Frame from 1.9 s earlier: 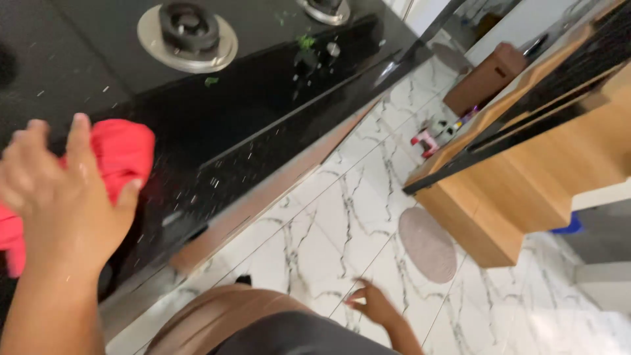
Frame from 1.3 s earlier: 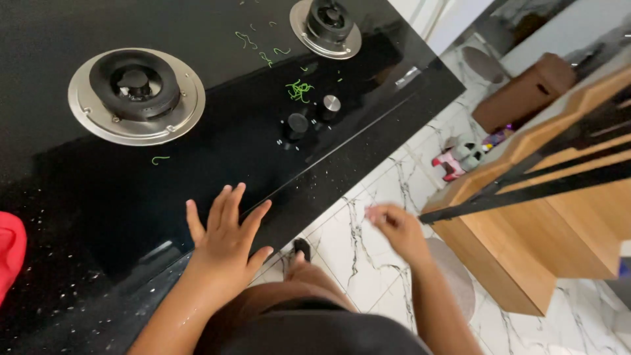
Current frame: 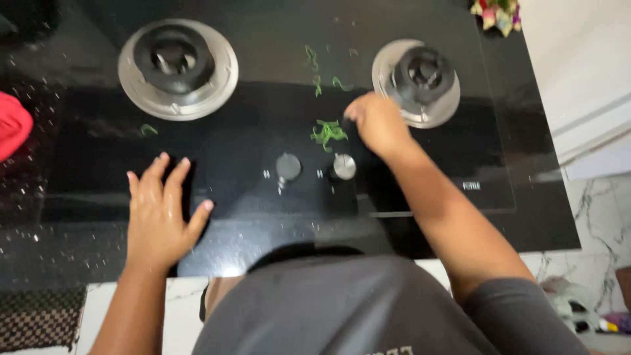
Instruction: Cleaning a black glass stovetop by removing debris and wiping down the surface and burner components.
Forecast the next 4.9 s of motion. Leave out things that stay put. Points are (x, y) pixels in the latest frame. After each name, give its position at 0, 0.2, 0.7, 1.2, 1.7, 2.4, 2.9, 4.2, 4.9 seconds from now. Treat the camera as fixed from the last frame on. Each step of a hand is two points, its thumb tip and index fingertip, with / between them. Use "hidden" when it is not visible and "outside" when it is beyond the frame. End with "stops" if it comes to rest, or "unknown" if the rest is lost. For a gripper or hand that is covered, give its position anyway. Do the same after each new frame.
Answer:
bunch of green vegetable shreds: (328, 133) (328, 133) (328, 133) (328, 133) (338, 126) (343, 118) stops
left hand: (210, 202)/(183, 161) (215, 201)/(190, 161) (224, 199)/(197, 158) (226, 200)/(200, 159) (226, 198)/(198, 158) (229, 200)/(199, 158) (230, 186)/(198, 146) (215, 215)/(186, 173) (235, 194)/(210, 160)
right hand: (358, 113)/(353, 112) (353, 103)/(347, 102) (341, 77)/(339, 77) (353, 24)/(339, 15) (353, 103)/(320, 92) (342, 8)/(334, 8) (326, 25)/(324, 31) (234, 113)/(228, 108) (344, 139)/(331, 116)

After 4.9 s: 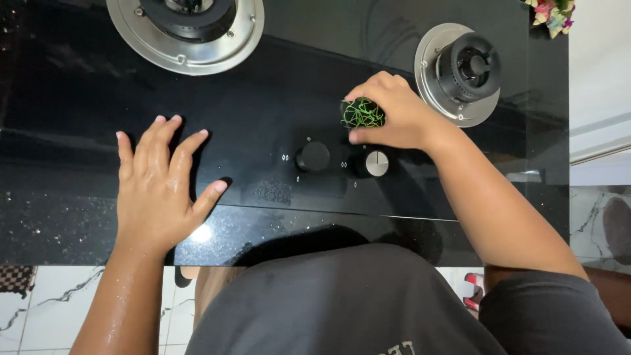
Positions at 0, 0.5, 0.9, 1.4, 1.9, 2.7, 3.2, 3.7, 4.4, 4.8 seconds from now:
bunch of green vegetable shreds: (362, 113) (347, 122) (366, 104) (346, 88) (368, 98) (380, 97) (541, 195) (611, 321) (513, 225) (483, 196)
left hand: (229, 181)/(202, 135) (225, 181)/(196, 135) (222, 183)/(194, 136) (222, 187)/(197, 138) (221, 184)/(197, 138) (222, 186)/(198, 140) (275, 195)/(262, 158) (545, 261)/(570, 245) (576, 282)/(590, 258) (537, 278)/(559, 261)
right hand: (359, 134)/(350, 105) (355, 120)/(350, 116) (363, 91)/(359, 93) (351, 86)/(349, 83) (370, 89)/(370, 83) (383, 88)/(384, 85) (542, 189)/(551, 187) (614, 315)/(622, 319) (513, 243)/(514, 242) (478, 203)/(481, 199)

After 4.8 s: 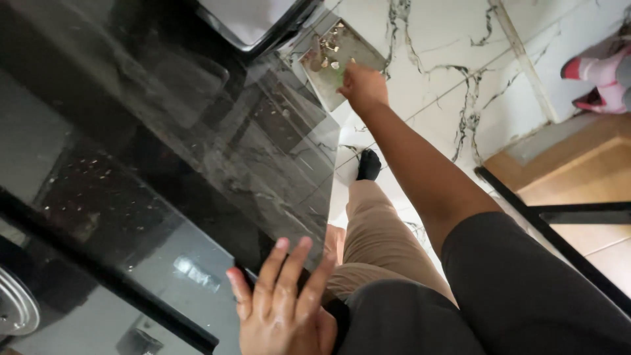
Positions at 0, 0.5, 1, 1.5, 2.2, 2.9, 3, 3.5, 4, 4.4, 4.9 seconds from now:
left hand: (307, 311)/(323, 256) (302, 332)/(299, 270) outside outside outside outside outside outside outside outside outside
right hand: (342, 91)/(344, 79) (335, 118)/(317, 113) (393, 172)/(388, 144) (239, 353)/outside outside outside outside outside outside outside outside

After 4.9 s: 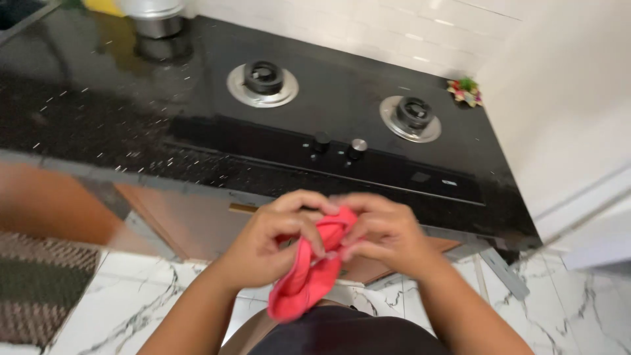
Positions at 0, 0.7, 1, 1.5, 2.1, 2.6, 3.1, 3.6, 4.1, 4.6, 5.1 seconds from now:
red cleaning cloth: (311, 264) (509, 244) (555, 227) outside (516, 151) (487, 146) (442, 100) (373, 93) (407, 141) (477, 144) (447, 104)
left hand: (307, 248)/(317, 252) (424, 267)/(439, 236) (461, 248)/(452, 235) (527, 142)/(538, 124) (443, 184)/(443, 148) (409, 202)/(410, 174) (407, 214)/(400, 185) (406, 216)/(405, 185) (414, 209)/(409, 169) (416, 208)/(411, 171) (415, 207)/(408, 175)
right hand: (348, 255)/(355, 242) (479, 269)/(493, 264) (564, 265)/(576, 264) outside (474, 192)/(477, 163) (436, 168)/(437, 147) (405, 106)/(410, 94) (336, 105)/(337, 88) (373, 166)/(368, 141) (433, 155)/(436, 137) (413, 119)/(408, 108)

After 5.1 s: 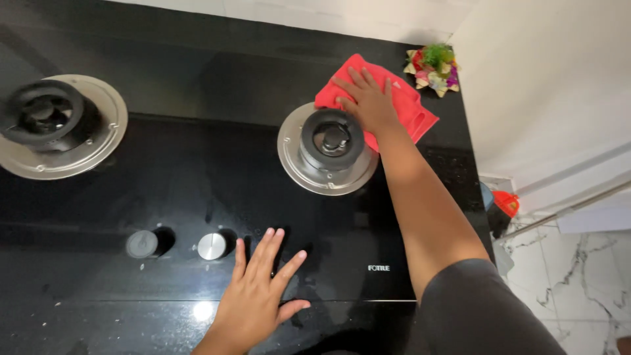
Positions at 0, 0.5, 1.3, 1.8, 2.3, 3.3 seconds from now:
red cleaning cloth: (378, 102) (401, 176) (270, 144) (246, 126) (371, 273) (370, 291)
left hand: (309, 305)/(301, 250) (306, 308)/(300, 251) (305, 312)/(291, 253) (310, 307)/(298, 254) (307, 300)/(295, 243) (304, 288)/(290, 238)
right hand: (342, 104)/(334, 84) (359, 163)/(373, 133) (231, 134)/(253, 100) (211, 149)/(196, 122) (324, 287)/(322, 248) (322, 299)/(330, 255)

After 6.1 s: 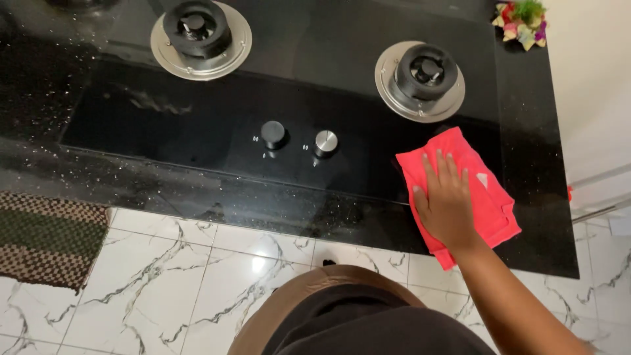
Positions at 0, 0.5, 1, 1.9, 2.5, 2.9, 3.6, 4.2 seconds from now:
red cleaning cloth: (457, 195) (453, 193) (427, 200) (365, 187) (397, 199) (380, 140) (327, 15) outside
right hand: (415, 188)/(426, 155) (411, 186)/(424, 154) (375, 196)/(392, 152) (332, 208)/(309, 179) (359, 212)/(339, 183) (342, 141)/(329, 114) outside outside

